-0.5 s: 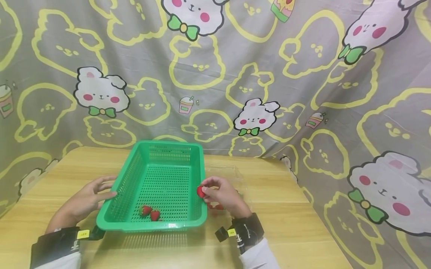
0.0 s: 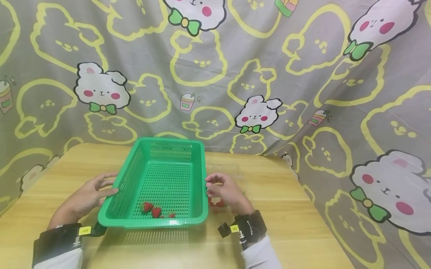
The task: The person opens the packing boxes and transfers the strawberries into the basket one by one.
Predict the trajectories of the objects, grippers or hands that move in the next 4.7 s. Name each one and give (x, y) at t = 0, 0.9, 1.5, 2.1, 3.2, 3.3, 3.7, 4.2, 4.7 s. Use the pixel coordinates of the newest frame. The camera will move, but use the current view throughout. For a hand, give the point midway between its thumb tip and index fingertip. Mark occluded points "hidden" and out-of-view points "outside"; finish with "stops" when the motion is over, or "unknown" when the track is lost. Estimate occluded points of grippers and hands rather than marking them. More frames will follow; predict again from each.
red strawberry with green leaves: hidden hidden hidden (219, 192) (217, 188) (217, 187) (217, 187) (216, 186) (213, 184)
right hand: (205, 185) (223, 199) (222, 201) (222, 196) (217, 190) (217, 189) (216, 187) (216, 186) (214, 184)

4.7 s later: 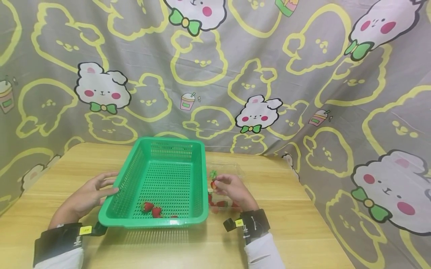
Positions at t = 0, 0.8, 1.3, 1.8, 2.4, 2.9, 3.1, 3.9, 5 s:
red strawberry with green leaves: (213, 184) (208, 185) (203, 188) (188, 216) stops
red strawberry with leafy cap: hidden hidden hidden hidden (221, 204) (220, 202) (220, 201) (221, 197) (217, 190)
right hand: (214, 184) (208, 185) (203, 188) (202, 187) (216, 191) (220, 209) (219, 208) (219, 197) (217, 191)

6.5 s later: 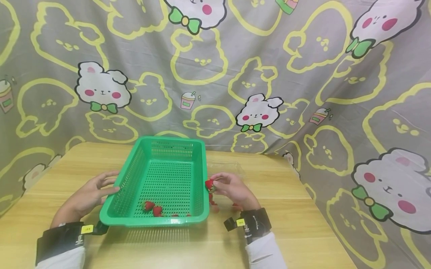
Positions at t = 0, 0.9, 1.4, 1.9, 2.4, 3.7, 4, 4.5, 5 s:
red strawberry with leafy cap: (209, 184) (180, 205) stops
yellow-tipped strawberry: hidden hidden hidden (237, 201) (236, 202) hidden hidden (225, 189) (223, 186)
right hand: (212, 184) (205, 185) (213, 182) (228, 186) (232, 196) (227, 196) (225, 194) (221, 189) (221, 186)

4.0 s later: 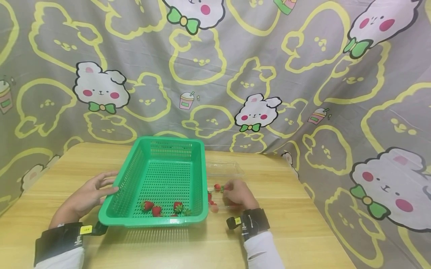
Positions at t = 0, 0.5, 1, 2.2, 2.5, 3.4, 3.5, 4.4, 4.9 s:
yellow-tipped strawberry: hidden (224, 189) (222, 186) (218, 180) (218, 180) (207, 183) (205, 183) (183, 193) (183, 193)
right hand: (225, 194) (221, 189) (220, 185) (218, 180) (218, 179) (207, 183) (205, 184) (198, 188) (214, 179)

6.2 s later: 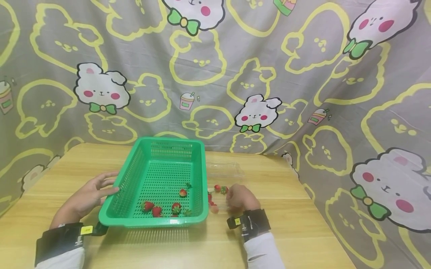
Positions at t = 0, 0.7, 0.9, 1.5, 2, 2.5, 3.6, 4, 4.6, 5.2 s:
large red strawberry: hidden (227, 202) (226, 201) (224, 196) (222, 194) (221, 191) (217, 188) (216, 186) (213, 185) (209, 185)
right hand: (232, 207) (227, 203) (225, 201) (221, 195) (220, 191) (219, 187) (216, 183) (215, 183) (211, 183) (207, 183)

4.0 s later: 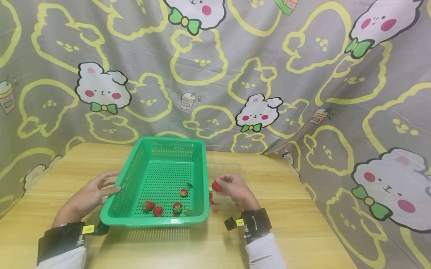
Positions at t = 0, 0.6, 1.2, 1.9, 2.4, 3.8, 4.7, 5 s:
large red strawberry: (217, 186) (214, 185) (210, 184) (200, 190) (188, 201) stops
small red strawberry: (215, 208) (215, 208) (215, 208) (215, 208) (215, 208) (218, 202) (218, 195) (216, 193)
right hand: (216, 183) (212, 182) (208, 183) (205, 182) (214, 180) (218, 205) (215, 194) (215, 192)

